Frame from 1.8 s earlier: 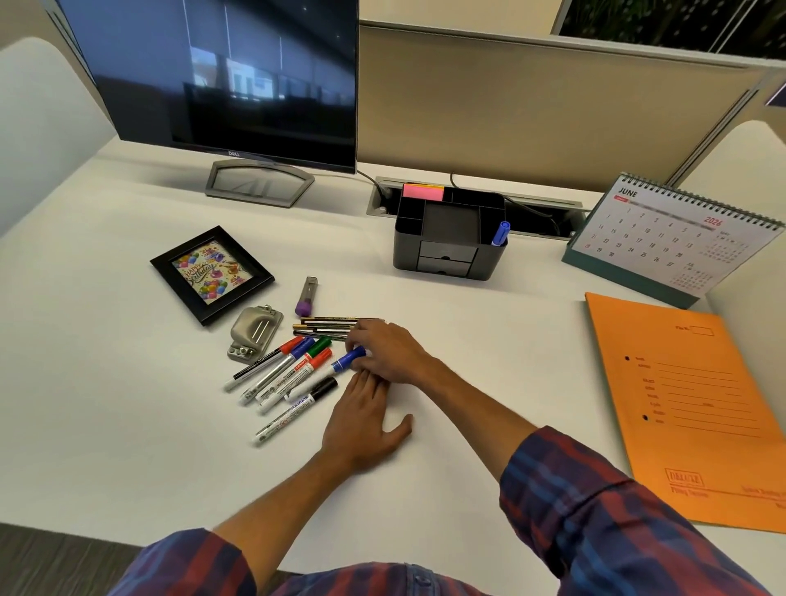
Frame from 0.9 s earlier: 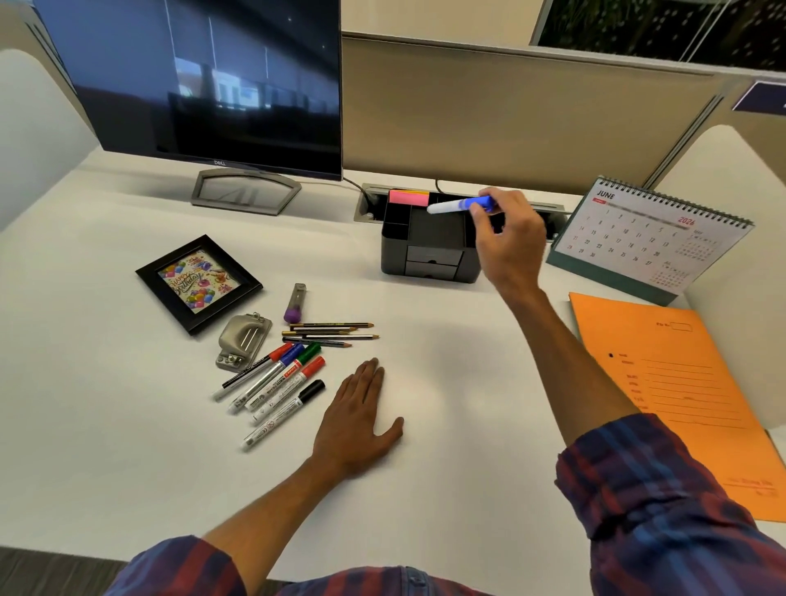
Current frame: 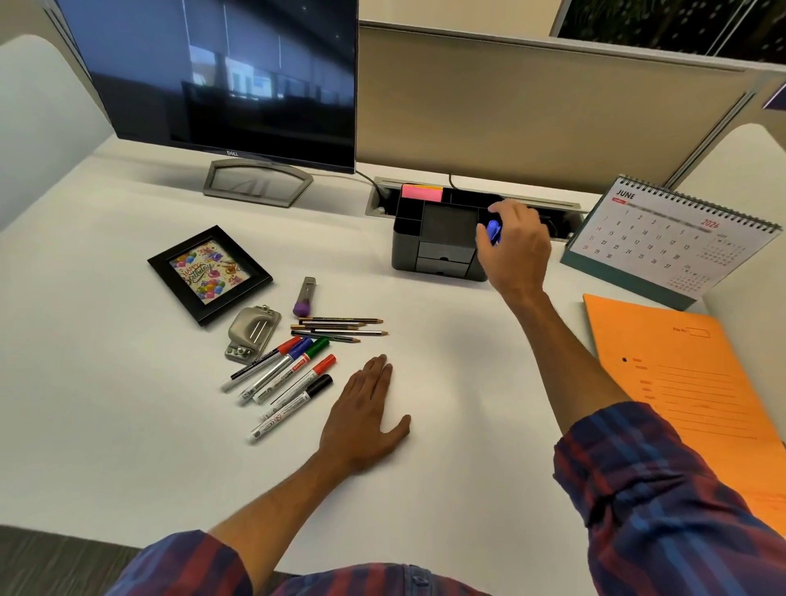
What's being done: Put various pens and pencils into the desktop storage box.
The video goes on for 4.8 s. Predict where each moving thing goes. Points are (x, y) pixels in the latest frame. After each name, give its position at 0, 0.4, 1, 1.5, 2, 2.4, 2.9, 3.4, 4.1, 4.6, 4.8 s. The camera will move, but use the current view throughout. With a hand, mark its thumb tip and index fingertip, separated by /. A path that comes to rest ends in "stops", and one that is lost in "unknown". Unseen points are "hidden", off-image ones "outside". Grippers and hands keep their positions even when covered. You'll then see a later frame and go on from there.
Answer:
white marker with blue cap: (494, 231) (482, 220) stops
white marker with red cap: (302, 382) (302, 382) (300, 383) (315, 366) (426, 266) (506, 216) (500, 232) (489, 225) stops
white marker with black cap: (291, 408) (291, 408) (291, 408) (291, 408) (291, 408) (291, 408) (291, 408) (291, 408) (290, 409) (296, 393) (325, 362)
left hand: (407, 414)/(388, 360) (407, 414)/(388, 362) (407, 415)/(385, 385) (410, 412)/(388, 368) (407, 415)/(388, 362) (407, 414)/(387, 362) (406, 414)/(388, 362) (406, 414)/(388, 363) (398, 420)/(387, 374) (406, 415)/(387, 375) (410, 413)/(388, 366)
right hand: (483, 225)/(493, 211) (387, 309)/(387, 303) (323, 366)/(319, 351) (341, 354)/(342, 346) (453, 254)/(451, 245) (525, 202)/(529, 191) (513, 217)/(515, 213) (418, 288)/(417, 281) (318, 390)/(314, 374) (314, 388)/(318, 374) (351, 337)/(350, 330)

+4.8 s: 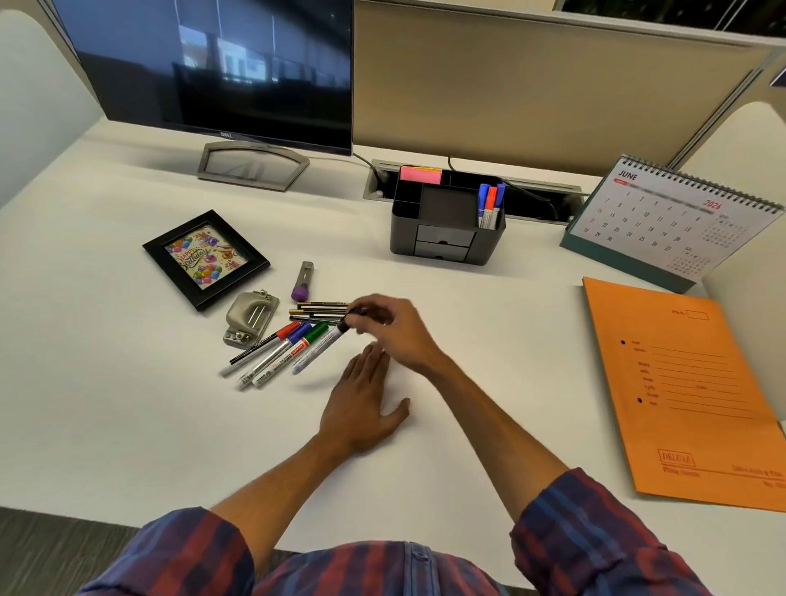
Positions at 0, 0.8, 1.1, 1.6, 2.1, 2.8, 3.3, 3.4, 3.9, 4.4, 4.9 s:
white marker with black cap: (324, 345) (512, 195) (502, 209) (486, 202) stops
white marker with green cap: (291, 355) (291, 355) (291, 355) (291, 355) (291, 354) (292, 353) (371, 255) (401, 227) (511, 191) (503, 199) (492, 195)
right hand: (350, 321)/(349, 313) (526, 172)/(544, 161) (505, 192)/(515, 187) (403, 266)/(402, 258) (316, 327)/(311, 315) (319, 338)/(317, 332) (393, 246)/(394, 241) (423, 220)/(424, 214) (521, 168)/(534, 152) (505, 191)/(521, 176) (431, 249)/(433, 240)

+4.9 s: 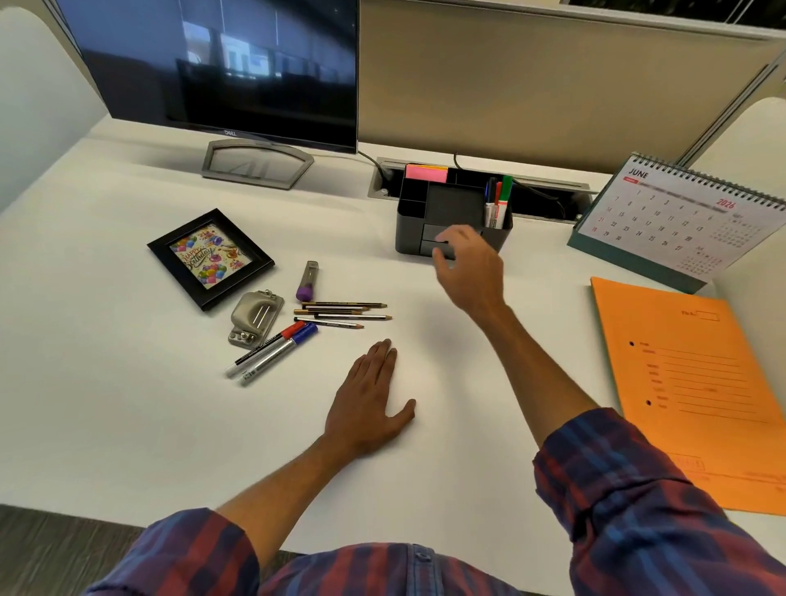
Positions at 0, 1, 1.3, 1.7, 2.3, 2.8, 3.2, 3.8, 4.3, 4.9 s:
gray marker with blue cap: (280, 353) (274, 357) (280, 354) (326, 313) (511, 186) (503, 209) (493, 195) stops
right hand: (438, 249)/(439, 240) (306, 342)/(304, 330) (311, 340)/(308, 331) (346, 296)/(348, 293) (520, 163)/(541, 157) (514, 183)/(519, 181) (496, 229)/(504, 200) (409, 285)/(409, 273) (308, 335)/(303, 313) (295, 340)/(299, 333)

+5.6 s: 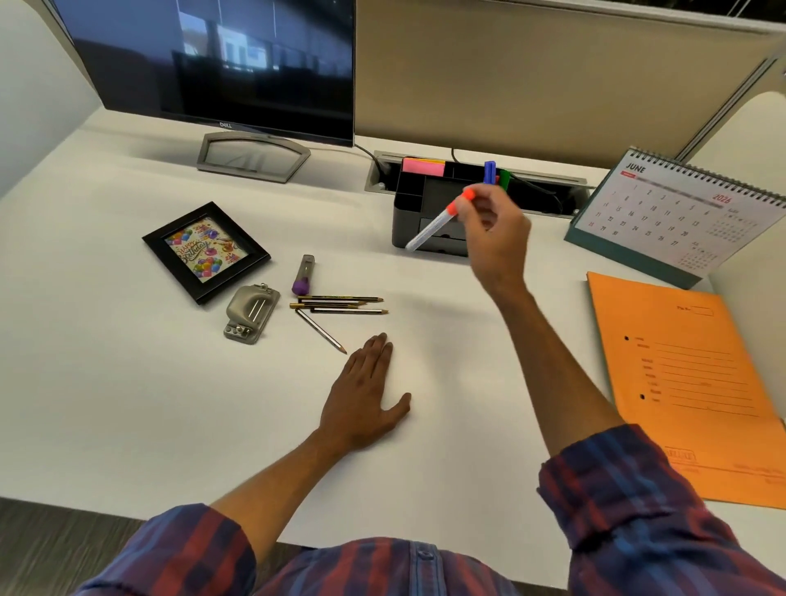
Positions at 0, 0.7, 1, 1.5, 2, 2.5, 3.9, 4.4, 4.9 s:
black and gray marker with red cap: (441, 220) (514, 198) (503, 202) stops
black and silver striped pencil: (349, 311) (349, 311) (349, 311) (349, 311) (349, 311) (349, 312) (431, 187) (419, 191) (419, 191)
right hand: (463, 200)/(463, 197) (515, 183)/(529, 170) (502, 195)/(511, 189) (482, 197)/(494, 178) (465, 215)/(468, 192) (387, 303)/(382, 300) (445, 172)/(446, 166) (386, 255)/(384, 247) (376, 295)/(374, 293)

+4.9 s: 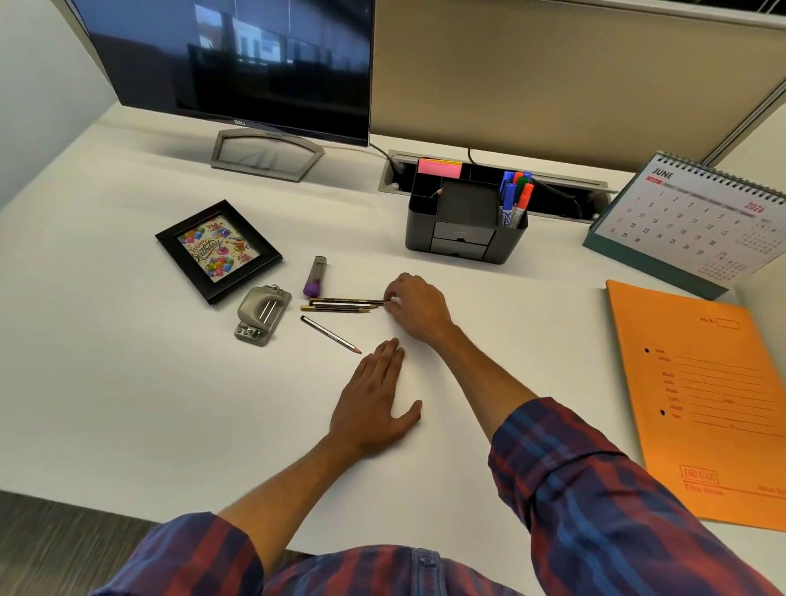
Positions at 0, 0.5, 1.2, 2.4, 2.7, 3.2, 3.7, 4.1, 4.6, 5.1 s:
black and gold pencil: (351, 301) (379, 249) (449, 186) hidden hidden hidden hidden hidden hidden hidden
silver and black pencil: (345, 306) (345, 306) (345, 306) (344, 305) (355, 279) (425, 174) (443, 189) (439, 189) hidden hidden
right hand: (388, 299)/(386, 296) (418, 232)/(414, 228) (455, 173)/(456, 172) (375, 300)/(373, 301) (381, 273)/(381, 274) (447, 166)/(445, 166) (450, 180)/(456, 176) (428, 218)/(435, 206) (367, 300)/(365, 290) (363, 298)/(362, 299)

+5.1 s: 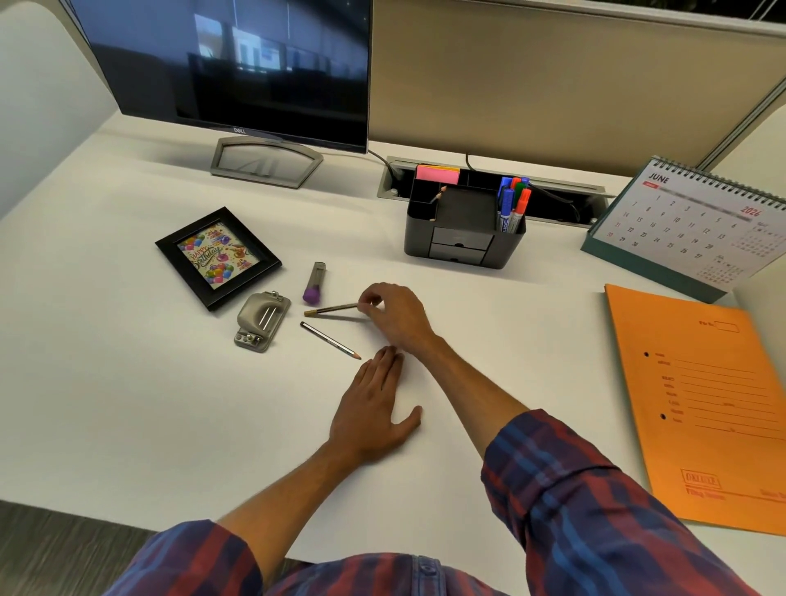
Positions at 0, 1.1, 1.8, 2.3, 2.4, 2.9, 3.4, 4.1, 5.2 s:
dark pencil with gold end: (336, 308) (438, 194) (432, 219) (431, 209) (427, 199) (437, 185) hidden hidden hidden
silver and black pencil: (330, 340) (330, 340) (330, 340) (330, 340) (330, 340) (330, 340) (330, 340) (328, 340) (434, 179)
right hand: (362, 304)/(362, 305) (441, 183)/(439, 181) (430, 218)/(431, 212) (434, 197)/(432, 198) (437, 178)/(437, 180) (443, 163)/(445, 159) (420, 216)/(419, 208) (337, 346)/(348, 340) (449, 171)/(448, 166)

